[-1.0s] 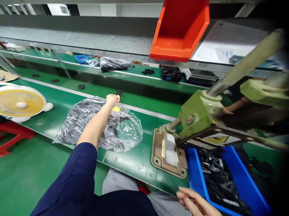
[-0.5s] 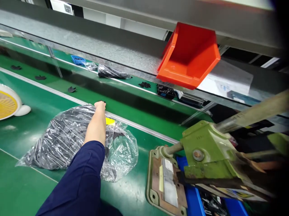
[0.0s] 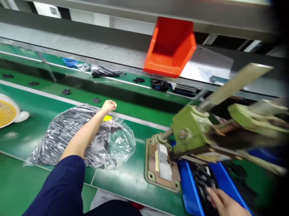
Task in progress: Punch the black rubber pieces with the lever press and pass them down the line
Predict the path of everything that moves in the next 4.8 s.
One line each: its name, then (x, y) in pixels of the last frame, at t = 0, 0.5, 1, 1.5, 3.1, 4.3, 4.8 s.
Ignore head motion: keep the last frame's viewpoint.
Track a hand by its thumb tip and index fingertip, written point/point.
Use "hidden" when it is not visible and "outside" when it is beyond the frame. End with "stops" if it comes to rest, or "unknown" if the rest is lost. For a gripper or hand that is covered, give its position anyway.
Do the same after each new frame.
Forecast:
clear plastic bag of rubber pieces: (84, 138) (84, 138) (84, 138) (84, 138) (84, 138) (84, 138) (90, 137)
small black clip strip: hidden (190, 215) outside outside outside (165, 156) hidden
left hand: (116, 106)/(116, 104) outside outside outside (187, 214)/outside (158, 163)/(165, 163) (105, 139)/(103, 137)

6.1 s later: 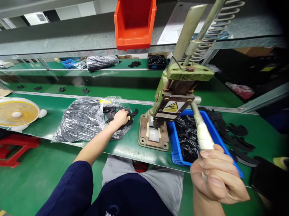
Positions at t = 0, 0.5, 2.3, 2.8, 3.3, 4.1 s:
curved black rubber piece: (135, 112) (134, 113) (147, 129) (145, 128) (146, 127) (146, 125)
left hand: (127, 117)/(127, 115) (129, 119)/(129, 117) (152, 126)/(147, 124) (148, 126)/(147, 124) (151, 127)/(146, 124) (136, 115)/(137, 113)

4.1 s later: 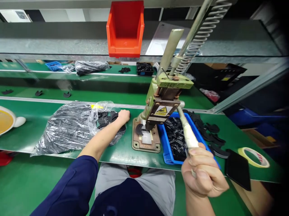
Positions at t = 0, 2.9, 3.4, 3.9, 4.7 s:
press lever with taped handle: (190, 136) hidden (183, 136) (253, 112) (228, 113)
curved black rubber piece: hidden (141, 132) (143, 131) (140, 132) (154, 168)
left hand: (128, 119)/(129, 117) (143, 132)/(145, 127) (144, 132)/(141, 128) (144, 133)/(139, 129) (143, 164)/(150, 167)

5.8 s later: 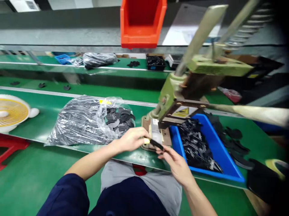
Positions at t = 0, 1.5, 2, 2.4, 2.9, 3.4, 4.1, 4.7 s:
curved black rubber piece: (156, 144) hidden (103, 92) stops
small black clip strip: hidden (193, 146) (189, 147) (173, 166) (163, 166) (157, 163) (159, 166) (154, 126)
left hand: (148, 139)/(149, 139) (103, 89)/(98, 85) (151, 135)/(150, 130) (170, 166)/(172, 165) (158, 164)/(159, 164) (153, 162)/(154, 161) (155, 165)/(156, 167) (150, 129)/(154, 129)
right hand: (164, 154)/(158, 150) (193, 147)/(196, 146) (190, 151)/(187, 146) (173, 170)/(169, 164) (162, 168)/(161, 165) (155, 165)/(157, 162) (160, 163)/(155, 164) (206, 174)/(193, 169)

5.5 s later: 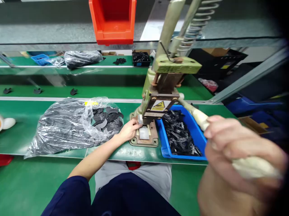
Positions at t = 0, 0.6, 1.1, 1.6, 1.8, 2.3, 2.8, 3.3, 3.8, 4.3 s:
press lever with taped handle: (209, 117) (187, 130) stops
curved black rubber piece: hidden (113, 112) (119, 109) (140, 128) (141, 127) (141, 125) (139, 127) (135, 127) stops
curved black rubber piece: hidden hidden hidden hidden hidden hidden hidden hidden (117, 116) (111, 112)
left hand: (136, 127)/(142, 126) (111, 112)/(112, 108) (120, 112)/(117, 112) (143, 125)/(138, 123) (142, 126)/(137, 124) (138, 127)/(138, 124) (140, 125)/(136, 123) (106, 123)/(110, 119) (117, 118)/(114, 115) (110, 116)/(110, 116)

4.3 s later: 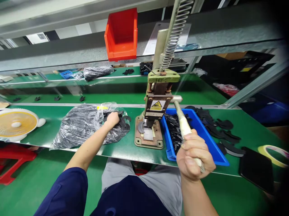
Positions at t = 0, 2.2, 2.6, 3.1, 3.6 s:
press lever with taped handle: (185, 127) (187, 127) (235, 92) (245, 97) (245, 97)
curved black rubber piece: (119, 115) (141, 127) (142, 126) (139, 132) (145, 147)
left hand: (118, 119)/(118, 118) (142, 126)/(139, 125) (143, 127)/(140, 125) (139, 134)/(138, 133) (141, 144)/(146, 147)
right hand: (186, 156)/(186, 157) (186, 156)/(187, 156) (200, 121)/(235, 96) (144, 135)/(142, 138) (143, 149)/(141, 152)

